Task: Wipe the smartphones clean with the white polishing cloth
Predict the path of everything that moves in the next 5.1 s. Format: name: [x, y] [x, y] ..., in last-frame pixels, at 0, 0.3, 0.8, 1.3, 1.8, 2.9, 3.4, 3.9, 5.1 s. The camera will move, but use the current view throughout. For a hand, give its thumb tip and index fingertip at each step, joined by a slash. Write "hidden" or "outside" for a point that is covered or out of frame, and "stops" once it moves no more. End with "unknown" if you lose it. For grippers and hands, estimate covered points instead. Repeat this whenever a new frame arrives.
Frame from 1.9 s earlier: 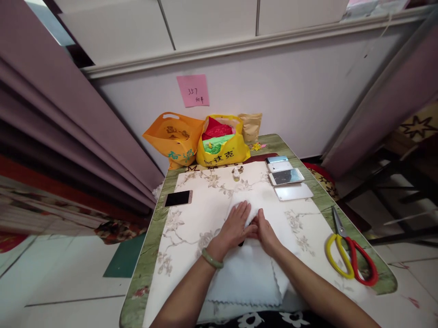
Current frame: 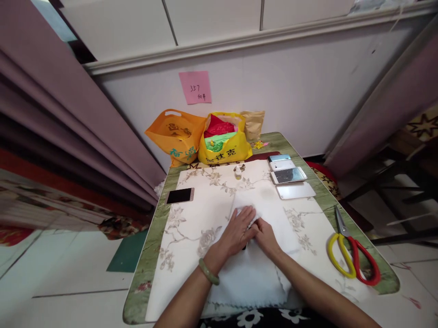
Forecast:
white polishing cloth: [246, 266] [245, 265] [244, 262] [239, 265] [244, 264] [253, 262] [252, 262] stops
white smartphone with black screen: [247, 233] [246, 228] [254, 213] [248, 218] [268, 220] hidden hidden [260, 226] [256, 222]
left hand: [256, 231]/[256, 212] [251, 224]/[247, 206] [257, 268]/[253, 233] [234, 231]/[235, 217] [244, 234]/[241, 232] [265, 229]/[264, 209] [265, 234]/[267, 212] [259, 228]/[258, 208] [251, 222]/[247, 204]
right hand: [252, 225]/[252, 227] [251, 224]/[251, 226] [254, 218]/[253, 218] [257, 219]/[254, 214] [271, 212]/[261, 206] [261, 210]/[245, 209] unknown

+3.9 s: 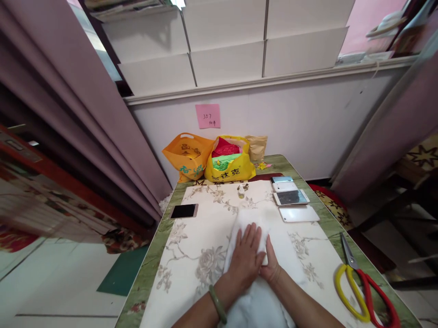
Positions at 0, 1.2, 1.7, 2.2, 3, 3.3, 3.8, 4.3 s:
white polishing cloth: [255, 284] [251, 285] [250, 283] [252, 283] [252, 284] [249, 285] [249, 284] [238, 283]
white smartphone with black screen: [263, 248] [259, 243] [259, 242] hidden hidden [258, 243] [259, 243] [259, 238]
left hand: [262, 250]/[261, 228] [254, 243]/[250, 223] [258, 234]/[255, 215] [269, 247]/[269, 226] [269, 242]/[265, 221] [258, 247]/[253, 224] [260, 241]/[254, 218] [213, 257]/[207, 256]

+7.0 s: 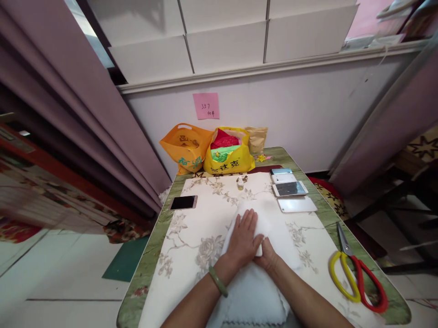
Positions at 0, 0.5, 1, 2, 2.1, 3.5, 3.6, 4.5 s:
white smartphone with black screen: hidden hidden [257, 240] hidden hidden hidden [257, 239] [248, 233]
left hand: [261, 235]/[258, 215] [257, 229]/[252, 210] [260, 235]/[257, 214] [266, 247]/[263, 223] [264, 237]/[260, 215] [265, 240]/[258, 216] [262, 233]/[253, 211] unknown

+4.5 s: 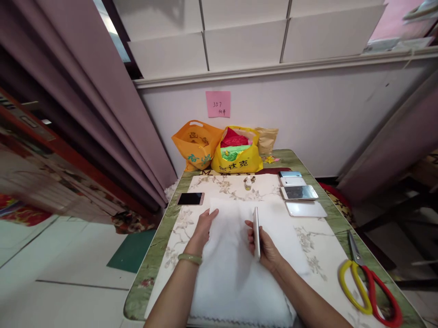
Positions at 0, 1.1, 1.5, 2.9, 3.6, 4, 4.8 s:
white smartphone with black screen: [257, 233] [258, 234] [261, 226] [255, 232] [255, 232] [262, 225] [261, 226]
right hand: [257, 227]/[250, 225] [272, 219]/[252, 219] stops

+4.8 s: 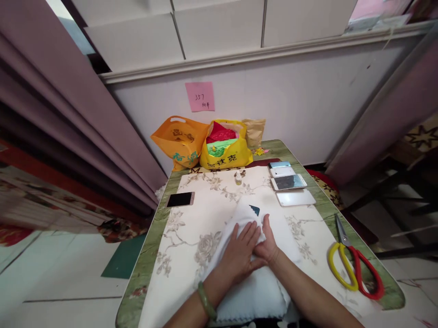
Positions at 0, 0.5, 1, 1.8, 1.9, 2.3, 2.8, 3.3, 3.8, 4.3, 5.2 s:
white smartphone with black screen: [252, 220] [245, 227] [251, 229] [244, 227] [245, 229] [250, 230] [251, 232] stops
left hand: [264, 262]/[261, 229] [245, 246]/[240, 220] [261, 234]/[258, 212] [225, 238]/[231, 230] [221, 231]/[225, 231] [240, 247]/[242, 241] [258, 232]/[248, 211] [253, 222]/[247, 204] [250, 218]/[246, 202] [252, 221]/[250, 204] [253, 225]/[248, 207]

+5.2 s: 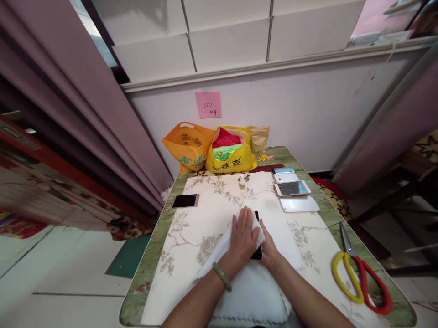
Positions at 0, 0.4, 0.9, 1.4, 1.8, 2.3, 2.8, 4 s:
white polishing cloth: [248, 272] [248, 270] [249, 268] [238, 263] [234, 263] [232, 261] [231, 262] [239, 260]
white smartphone with black screen: [255, 236] [254, 238] [250, 234] [252, 233] [252, 234] [266, 236] [251, 231] [251, 233]
left hand: [255, 229]/[251, 211] [261, 223]/[256, 206] [239, 207]/[234, 197] [211, 212]/[212, 208] [209, 238]/[205, 237] [201, 245]/[194, 253] [198, 275]/[188, 280] [207, 236]/[202, 235]
right hand: [258, 219]/[245, 219] [258, 221]/[246, 220] [258, 219]/[245, 222] [261, 217]/[246, 217] [257, 220]/[245, 218] [267, 222]/[263, 225] [248, 218]/[249, 223] [251, 235]/[257, 229]

